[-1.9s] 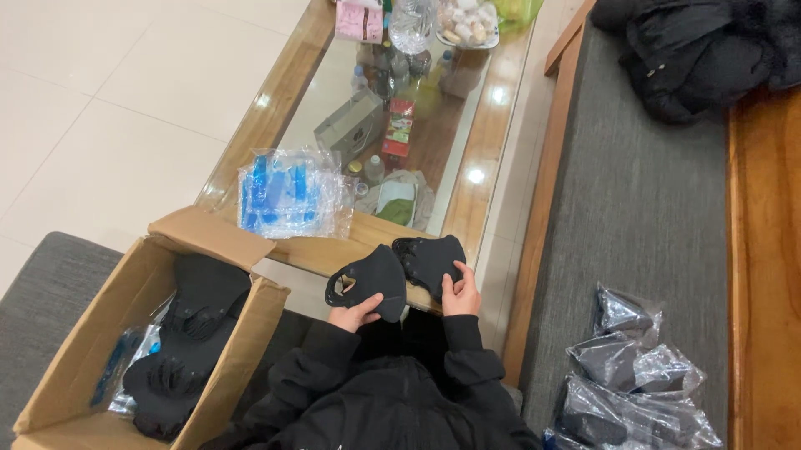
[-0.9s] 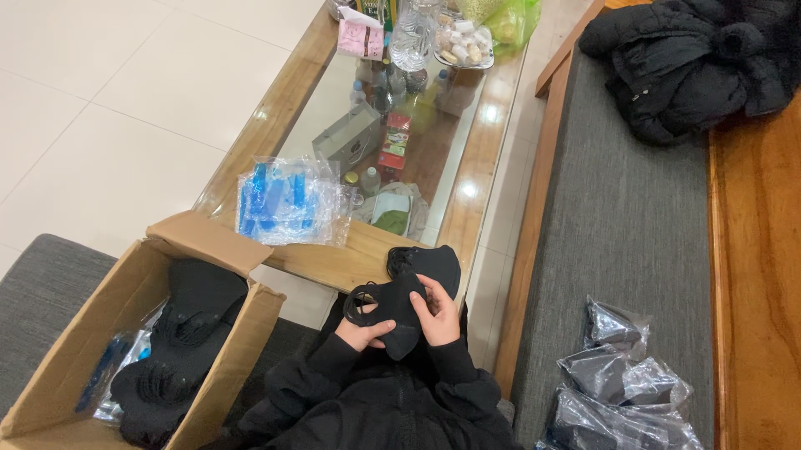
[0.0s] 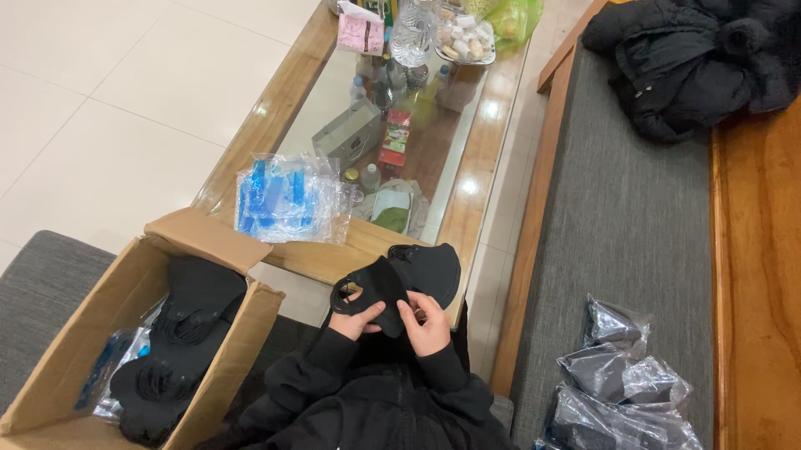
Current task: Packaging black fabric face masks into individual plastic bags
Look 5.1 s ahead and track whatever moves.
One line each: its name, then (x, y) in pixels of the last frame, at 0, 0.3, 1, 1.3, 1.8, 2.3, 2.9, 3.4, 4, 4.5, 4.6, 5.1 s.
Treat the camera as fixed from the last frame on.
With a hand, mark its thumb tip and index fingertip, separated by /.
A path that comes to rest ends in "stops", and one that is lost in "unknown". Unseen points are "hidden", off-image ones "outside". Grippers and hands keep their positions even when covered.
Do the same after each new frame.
small bunch of black face masks: (372, 295) (369, 292) (348, 285) (356, 290) (365, 295) (373, 305) (392, 326) (390, 337) (382, 326) (379, 331) (377, 333) (379, 323)
black fabric face mask: (380, 290) (379, 287) (428, 269) (428, 271) (427, 267) (427, 269) stops
left hand: (387, 305)/(379, 294) (393, 310)/(376, 293) (365, 303)/(346, 306) (373, 306)/(354, 304) (377, 314)/(360, 310) (385, 318)/(369, 305) (401, 342)/(394, 327) (401, 351)/(397, 340) (397, 339)/(389, 326) (391, 348)/(383, 335) (389, 349)/(382, 336) (390, 343)/(381, 325)
right hand: (403, 301)/(403, 295) (402, 302)/(402, 298) (442, 288)/(444, 286) (441, 289)/(457, 286) (432, 288)/(444, 275) (435, 290)/(439, 280) (408, 316)/(421, 289) (412, 322)/(417, 316) (408, 329)/(407, 318) (403, 338)/(403, 329) (401, 342)/(401, 334) (407, 333)/(405, 332)

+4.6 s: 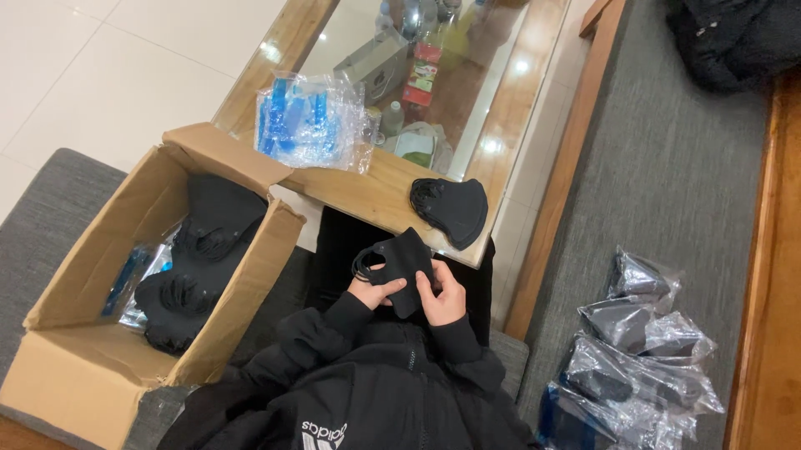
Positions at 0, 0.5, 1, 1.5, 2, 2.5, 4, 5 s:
small bunch of black face masks: (396, 265) (397, 256) (384, 241) (388, 247) (405, 248) (410, 245) (400, 239) (396, 239)
black fabric face mask: hidden (406, 250) (453, 206) (451, 206) (451, 208) (454, 207) (454, 207) hidden
black fabric face mask: hidden hidden hidden hidden hidden hidden (411, 234) (452, 207)
left hand: (407, 283)/(400, 271) (408, 276)/(399, 259) (390, 250)/(375, 239) (393, 256)/(384, 243) (409, 254)/(405, 242) (417, 253)/(416, 245) (414, 246)/(410, 242) (405, 247)/(398, 230)
right hand: (421, 273)/(420, 266) (426, 266)/(424, 265) (464, 227)/(469, 223) (465, 224)/(477, 219) (464, 225)/(475, 220) (429, 243)/(441, 220) (419, 249)/(422, 240) (468, 223)/(476, 217)

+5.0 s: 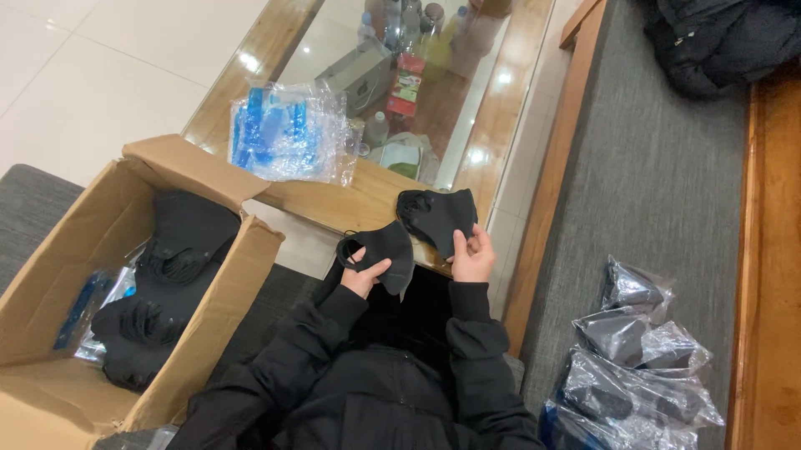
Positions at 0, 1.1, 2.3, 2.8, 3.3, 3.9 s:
left hand: (395, 260)/(386, 243) (398, 260)/(390, 244) (408, 268)/(403, 257) (406, 262)/(400, 253) (401, 257)/(393, 245) (399, 260)/(390, 243)
right hand: (460, 234)/(467, 228) (461, 233)/(467, 222) (416, 245)/(412, 237) (409, 250)/(413, 239) (403, 259)/(407, 253) (418, 248)/(419, 240)

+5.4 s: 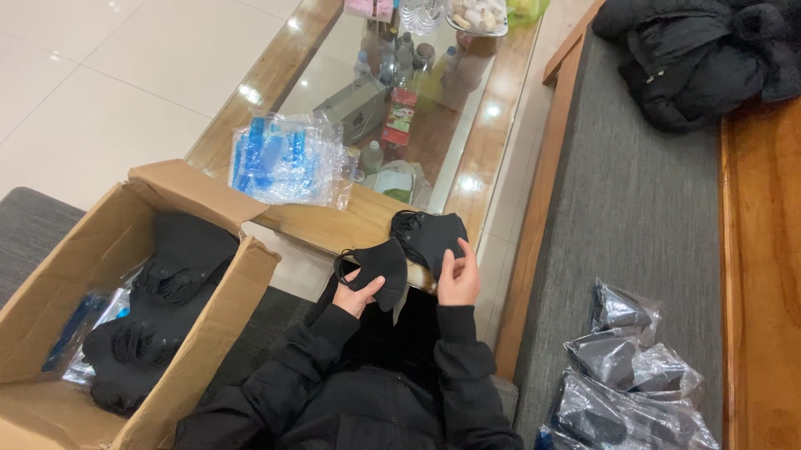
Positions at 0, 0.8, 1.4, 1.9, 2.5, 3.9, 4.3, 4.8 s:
black fabric face mask: hidden hidden hidden (387, 264) (436, 236) stops
right hand: (449, 251)/(456, 241) (407, 273)/(409, 256) (402, 280)/(400, 272) (405, 278)/(399, 273) (451, 253)/(466, 241) (446, 253)/(456, 242) (407, 268)/(406, 262) (391, 280)/(395, 270)

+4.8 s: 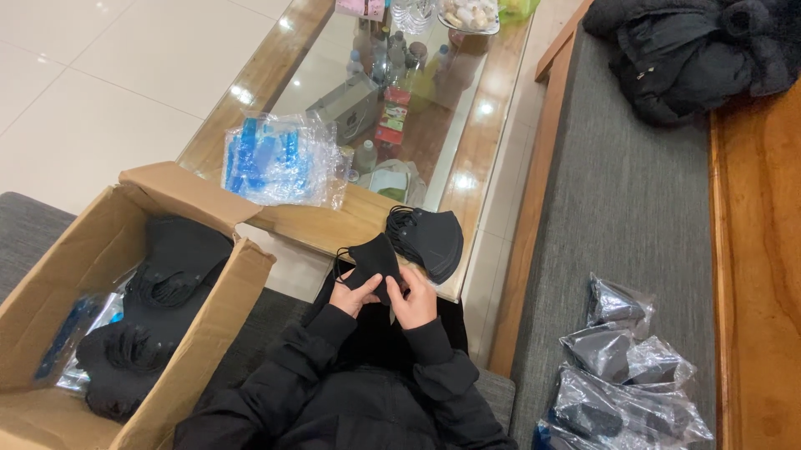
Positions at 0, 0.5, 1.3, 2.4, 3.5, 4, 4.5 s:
small bunch of black face masks: (373, 262) (370, 266) (429, 231) (431, 232) hidden hidden hidden
right hand: (387, 278)/(391, 268) (389, 279)/(390, 274) (442, 243)/(454, 232) (442, 244)/(457, 232) (442, 250)/(457, 235) stops

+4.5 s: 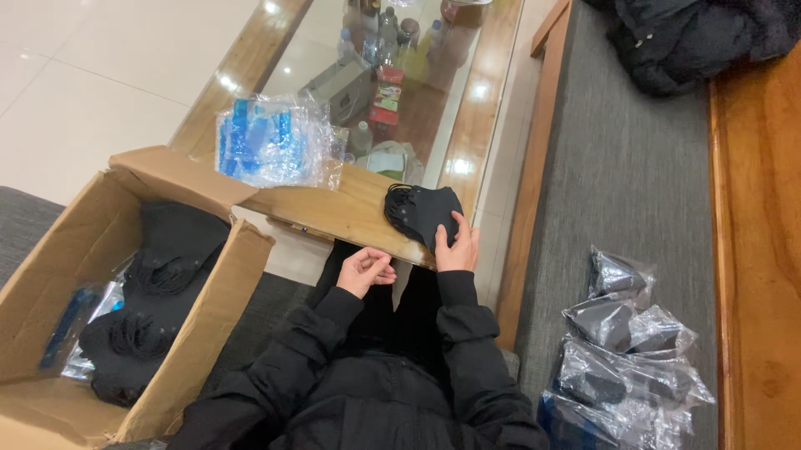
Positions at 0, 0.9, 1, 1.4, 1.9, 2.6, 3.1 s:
right hand: (442, 226)/(454, 214) (443, 227)/(453, 217) (444, 227)/(454, 216) (443, 227)/(453, 216) (445, 226)/(457, 215) (436, 227)/(470, 209) (434, 230)/(455, 223)

